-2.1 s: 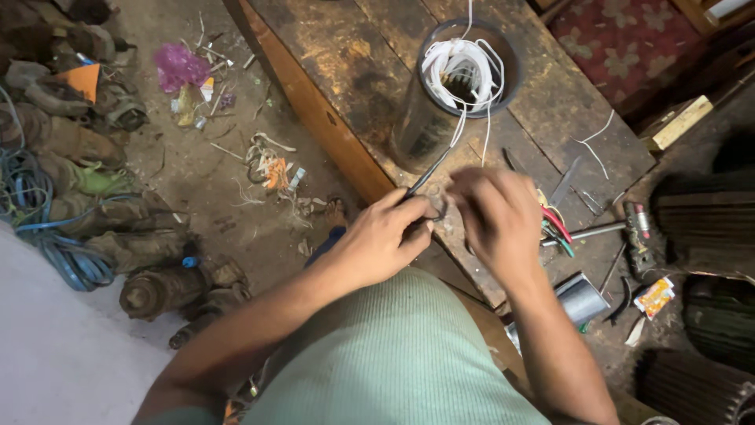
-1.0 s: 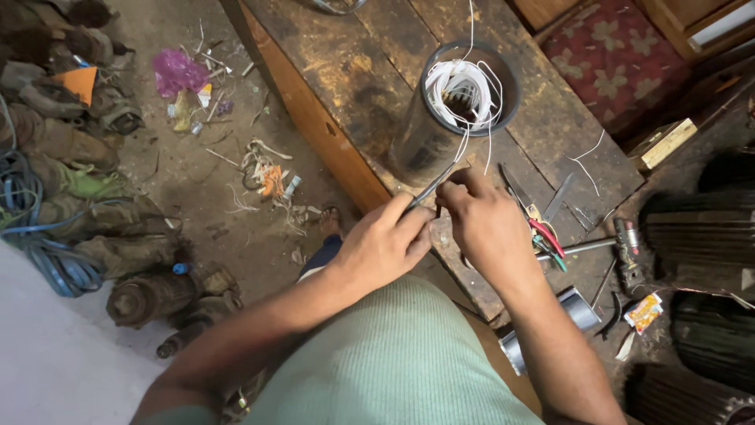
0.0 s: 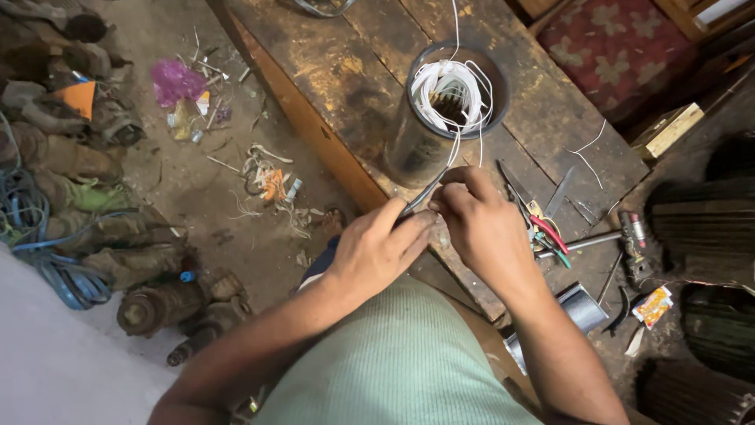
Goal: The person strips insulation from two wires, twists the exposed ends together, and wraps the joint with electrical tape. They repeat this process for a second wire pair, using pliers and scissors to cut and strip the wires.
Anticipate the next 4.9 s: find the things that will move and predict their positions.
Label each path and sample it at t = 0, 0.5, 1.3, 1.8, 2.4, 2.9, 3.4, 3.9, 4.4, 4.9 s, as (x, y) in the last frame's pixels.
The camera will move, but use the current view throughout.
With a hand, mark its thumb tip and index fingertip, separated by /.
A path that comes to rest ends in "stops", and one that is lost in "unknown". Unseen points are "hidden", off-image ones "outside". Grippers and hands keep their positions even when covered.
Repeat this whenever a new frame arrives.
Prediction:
black electrical tape roll: (468, 258) (468, 258) (468, 258) (468, 258) (468, 258) (468, 258) (468, 258) (476, 256) (472, 262) (418, 270)
cable spliced to white lead wires: (434, 210) (439, 230) (437, 231) (435, 203) (438, 210) (408, 191) (408, 223) (425, 250) stops
left hand: (432, 234)/(433, 218) (427, 239)/(426, 225) (431, 234)/(433, 226) (431, 226)/(432, 211) (438, 211)/(425, 195) (425, 187)/(416, 179) (375, 228)/(393, 219) (390, 259)/(399, 250) (394, 257)/(401, 249) (394, 263)/(394, 253)
right hand: (443, 206)/(442, 193) (448, 233)/(449, 227) (448, 237)/(448, 230) (443, 198)/(442, 188) (440, 213)/(439, 219) (493, 294)/(482, 312) (467, 257)/(466, 238) (475, 257)/(478, 235) (465, 259)/(469, 258) (409, 284)/(416, 281)

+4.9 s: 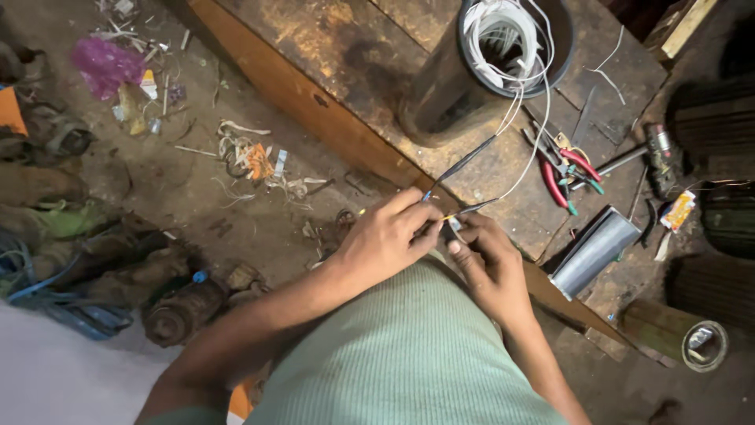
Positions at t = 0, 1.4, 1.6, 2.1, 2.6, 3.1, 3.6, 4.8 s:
black electrical tape roll: (453, 229) (463, 232) (459, 188) (460, 197) (462, 189) (465, 227) (450, 184) (459, 206)
left hand: (436, 231)/(433, 220) (438, 219)/(435, 211) (444, 225)/(432, 211) (443, 210)/(438, 204) (456, 213)/(441, 206) (446, 214)/(441, 205) (459, 205)/(447, 199) (438, 197)/(438, 184)
right hand: (450, 246)/(455, 242) (477, 239)/(497, 209) (488, 231)/(500, 185) (470, 225)/(468, 216) (478, 226)/(480, 211) (477, 236)/(474, 234) (460, 221)/(463, 211) (483, 227)/(465, 211)

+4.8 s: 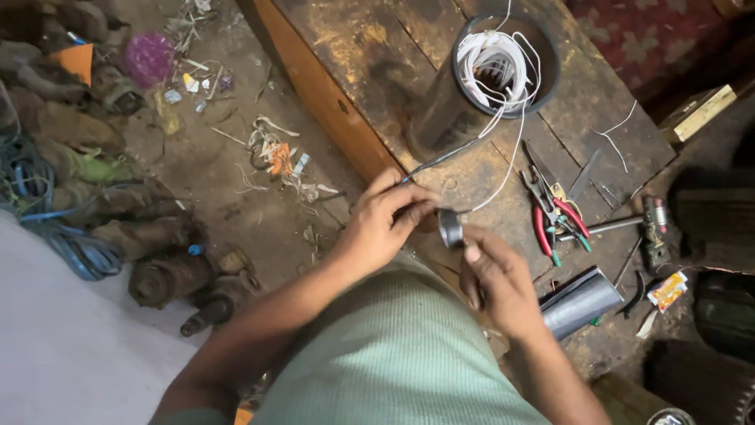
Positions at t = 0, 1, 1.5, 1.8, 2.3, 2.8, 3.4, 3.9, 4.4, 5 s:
black electrical tape roll: (449, 228) (444, 186) (454, 226) (447, 182) (460, 201) (444, 204) (443, 202) (458, 207) (455, 205) (526, 214)
cable spliced to white lead wires: (446, 213) (438, 201) (441, 207) (447, 202) (442, 200) (435, 194) (434, 198) (446, 197) (447, 192) (437, 202)
left hand: (428, 207)/(431, 197) (433, 214)/(422, 197) (430, 206)/(425, 195) (435, 206)/(424, 201) (433, 206)/(432, 190) (428, 198)/(419, 187) (434, 201)/(423, 188) (446, 195)/(438, 193) (452, 185)/(445, 180) (448, 216)/(433, 200)
right hand: (464, 248)/(452, 231) (476, 203)/(463, 182) (475, 231)/(459, 226) (469, 204)/(464, 190) (488, 204)/(467, 201) (454, 218)/(460, 211) (443, 223)/(449, 215) (458, 220)/(451, 187) (468, 208)/(458, 197) (547, 197)/(501, 194)

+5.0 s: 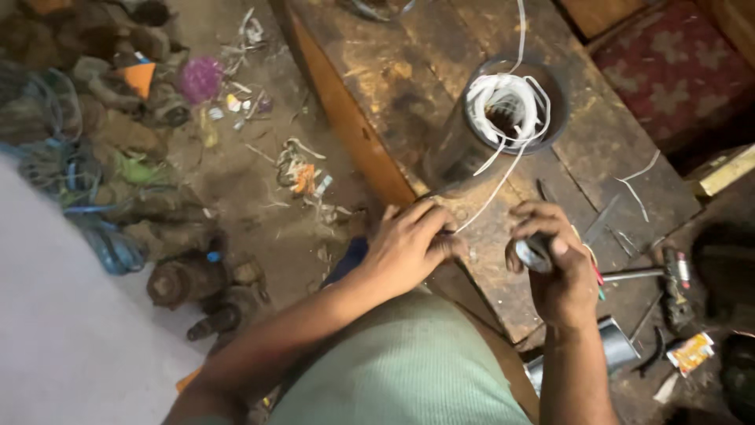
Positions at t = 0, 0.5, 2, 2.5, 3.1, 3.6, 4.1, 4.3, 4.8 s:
black electrical tape roll: (533, 253) (575, 256) (462, 235) (458, 233) (465, 264) (448, 233) (447, 217) (448, 227) (439, 221)
cable spliced to white lead wires: (448, 234) (467, 235) (475, 250) (462, 253) (477, 248) (475, 247) (469, 241) stops
left hand: (458, 248)/(445, 231) (437, 244)/(434, 238) (435, 265)/(433, 262) (443, 263)/(439, 257) (436, 265)/(438, 252) (446, 257)/(440, 242) (445, 239)/(433, 229) (449, 241)/(438, 235) (449, 243)/(434, 236)
right hand: (554, 238)/(510, 230) (621, 249)/(584, 247) (468, 254)/(483, 234) (489, 284)/(500, 238) (501, 270)/(472, 261) (453, 261)/(459, 250) (475, 261)/(475, 240) (451, 268)/(456, 250) (478, 257)/(474, 242)

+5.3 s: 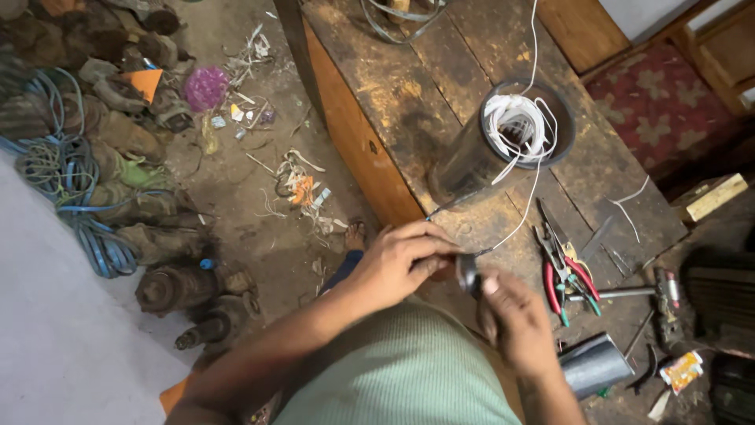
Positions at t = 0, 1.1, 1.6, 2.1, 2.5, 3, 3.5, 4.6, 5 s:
black electrical tape roll: (468, 274) (458, 230) (461, 225) (469, 232) (462, 226) (457, 220) (466, 221) (492, 267) (492, 258)
cable spliced to white lead wires: (465, 254) (471, 251) (468, 244) (455, 240) (461, 240) (461, 241) (452, 237) (472, 247) (467, 243)
left hand: (449, 263)/(453, 250) (463, 249)/(454, 237) (457, 242)/(448, 237) (447, 249)/(443, 235) (455, 235)/(449, 224) (459, 238)/(445, 236) (452, 245)/(443, 241) (464, 239)/(466, 232) (475, 250)/(465, 235)
right hand: (484, 279)/(465, 277) (460, 264)/(463, 243) (487, 247)/(480, 237) (518, 248)/(486, 241) (464, 253)/(467, 245) (479, 250)/(480, 238) (507, 239)/(489, 231) (473, 266)/(460, 260) (480, 256)/(485, 240)

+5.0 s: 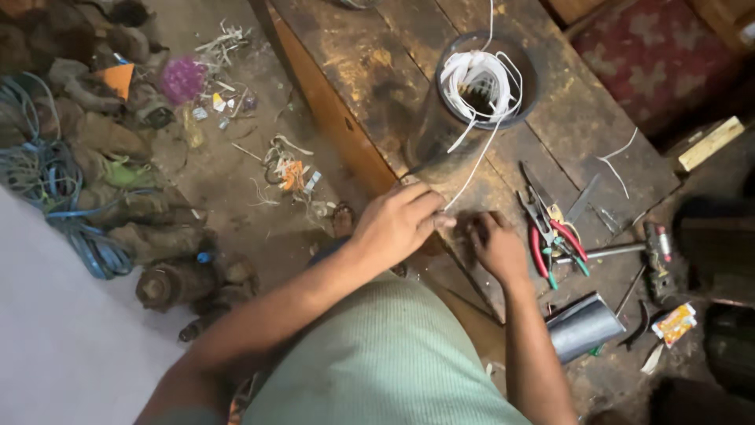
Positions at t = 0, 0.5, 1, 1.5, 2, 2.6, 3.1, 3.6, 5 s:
black electrical tape roll: (474, 227) (527, 222) stops
cable spliced to white lead wires: (441, 214) (452, 211) (499, 288) (483, 300) (483, 295) (474, 291) (483, 295) (471, 289) (451, 246)
flat steel knife blade: (582, 199) (582, 199) (582, 199) (582, 199) (582, 199) (582, 199) (582, 199) (582, 199) (584, 184)
left hand: (450, 221)/(439, 205) (499, 170)/(518, 168) (500, 161)/(516, 179) (476, 169)/(502, 193) (460, 287)/(484, 276) (444, 315)/(446, 294) (418, 276)/(419, 266) (428, 327)/(448, 291) (425, 269)/(429, 256)
right hand: (465, 226)/(469, 210) (450, 211)/(426, 185) (470, 319)/(507, 313) (465, 336)/(480, 329) (445, 328)/(461, 325) (440, 315)/(451, 314) (445, 317)/(448, 321) (449, 317)/(442, 318) (562, 195)/(582, 192)

